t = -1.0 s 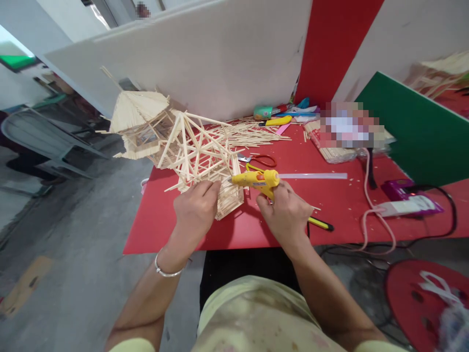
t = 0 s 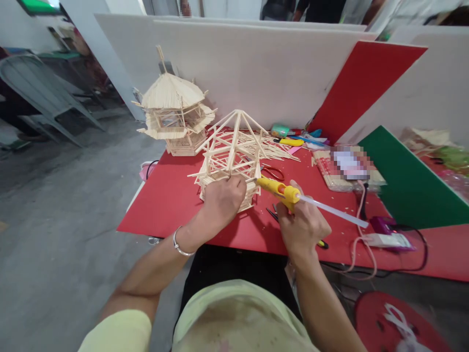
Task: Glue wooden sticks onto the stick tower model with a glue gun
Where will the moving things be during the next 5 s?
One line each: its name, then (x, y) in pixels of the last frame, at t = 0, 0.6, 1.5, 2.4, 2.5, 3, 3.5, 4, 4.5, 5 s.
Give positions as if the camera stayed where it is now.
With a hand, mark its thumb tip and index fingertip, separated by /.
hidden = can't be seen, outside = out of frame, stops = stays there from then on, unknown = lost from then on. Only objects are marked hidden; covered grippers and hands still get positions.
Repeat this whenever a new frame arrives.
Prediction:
yellow hot glue gun: (281, 191) (282, 190) (306, 195) (300, 200) stops
short wooden stick: (307, 222) (307, 222) (307, 222) (307, 222) (307, 222) (307, 222) (307, 222) (307, 222) (307, 222) (290, 220)
left hand: (236, 187)/(238, 189) (235, 187)/(239, 188) (236, 188)/(238, 191) (229, 205)/(223, 193) (234, 207)/(227, 194) (231, 206)/(225, 191) (201, 191)/(197, 181) (216, 215)/(210, 201) (217, 216)/(210, 201) (212, 219)/(214, 213)
right hand: (287, 202)/(293, 187) (288, 203)/(292, 187) (290, 203)/(303, 204) (291, 197)/(285, 192) (267, 201)/(259, 191) (247, 196)/(237, 182) (260, 210)/(264, 190) (257, 197)/(254, 173) (252, 213)/(258, 193) (310, 220)/(309, 223)

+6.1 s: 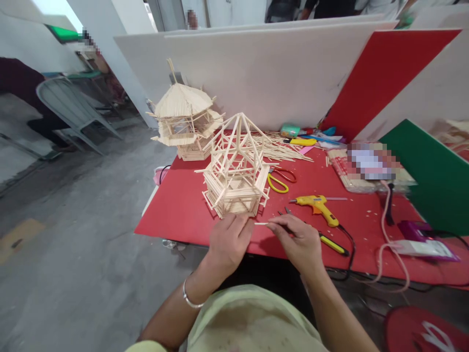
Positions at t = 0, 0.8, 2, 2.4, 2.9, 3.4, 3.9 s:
short wooden stick: (262, 224) hidden (229, 213) (230, 213) (226, 214) stops
left hand: (250, 227)/(254, 222) (233, 207)/(244, 200) (235, 196)/(242, 208) (236, 195)/(246, 209) (226, 195)/(238, 204) (225, 195)/(237, 203) (225, 196)/(241, 214)
right hand: (270, 224)/(269, 225) (278, 219)/(275, 215) (251, 197)/(246, 185) (249, 198)/(247, 188) (239, 199)/(233, 188) (235, 195)/(233, 195) (266, 200)/(259, 190)

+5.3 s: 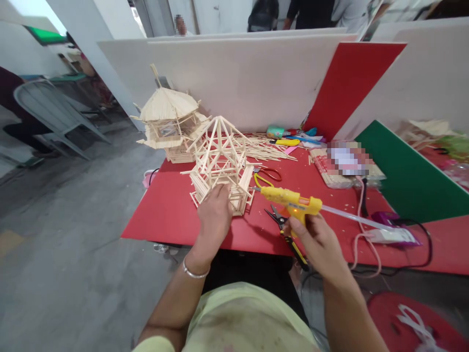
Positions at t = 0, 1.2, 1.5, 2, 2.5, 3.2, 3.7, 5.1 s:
yellow hot glue gun: (295, 202) (251, 212) (251, 211) (253, 210) (227, 205) (217, 210) (216, 211) (213, 219)
short wooden stick: hidden hidden hidden (226, 216) (209, 218) (211, 212) (212, 203) (216, 202)
left hand: (225, 197)/(230, 185) (225, 201)/(228, 187) (224, 206)/(227, 188) (222, 218)/(227, 200) (215, 211)/(220, 208) (214, 210)/(218, 204) (209, 206)/(210, 201) (212, 207)/(214, 202)
right hand: (293, 222)/(289, 222) (265, 227)/(260, 206) (266, 227)/(260, 207) (257, 224)/(257, 212) (234, 219)/(237, 217) (230, 222)/(228, 206) (226, 224)/(229, 208) (232, 232)/(226, 212)

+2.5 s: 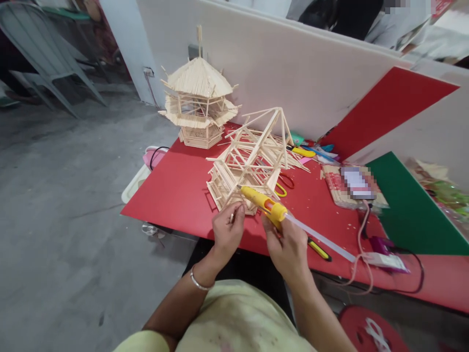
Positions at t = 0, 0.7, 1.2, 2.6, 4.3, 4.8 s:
yellow hot glue gun: (265, 205) (257, 210) (260, 210) (254, 218) (262, 200) (290, 177)
short wooden stick: (233, 214) (235, 208) (235, 198) (240, 198) hidden (241, 185)
left hand: (243, 208)/(246, 206) (240, 206)/(244, 201) (231, 200)/(232, 195) (236, 203)/(238, 197) (248, 196)/(241, 202) (250, 188)/(244, 189)
right hand: (266, 221)/(266, 219) (261, 223)/(263, 206) (259, 225)/(263, 209) (262, 235)/(261, 213) (273, 213)/(272, 195) (296, 188)/(289, 191)

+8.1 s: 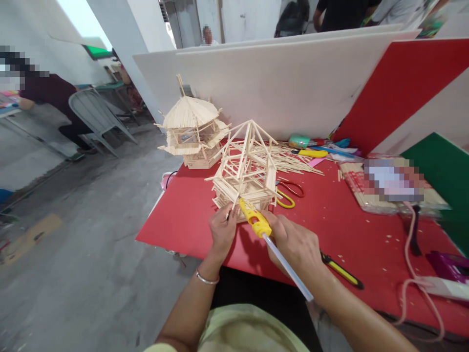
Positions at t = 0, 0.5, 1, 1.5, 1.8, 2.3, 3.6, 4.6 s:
yellow hot glue gun: (255, 219) (255, 219) (256, 220) (268, 199) (262, 185) (259, 183) (285, 216) (282, 214)
left hand: (237, 209)/(239, 210) (237, 208)/(238, 207) (237, 209)/(239, 210) (236, 210)/(238, 206) (236, 210)/(237, 205) (236, 210)/(236, 204) (235, 214)/(235, 207) (256, 193)/(254, 195)
right hand: (269, 229)/(264, 213) (270, 230)/(264, 213) (269, 230)/(263, 214) (272, 213)/(277, 215) (267, 197)/(275, 203) (263, 194)/(274, 200) (290, 228)/(291, 213) (297, 229)/(292, 212)

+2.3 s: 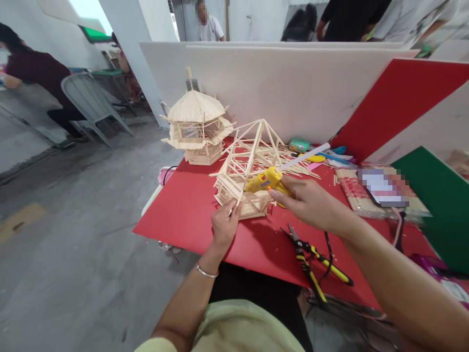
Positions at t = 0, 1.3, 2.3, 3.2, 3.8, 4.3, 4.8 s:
yellow hot glue gun: (267, 181) (288, 214) (285, 212) stops
left hand: (238, 207)/(238, 201) (238, 210)/(238, 204) (260, 191)/(258, 193) (258, 191)/(256, 194) stops
right hand: (271, 191)/(279, 197) (292, 225)/(294, 211) (299, 226)/(295, 211) (296, 226)/(295, 211) stops

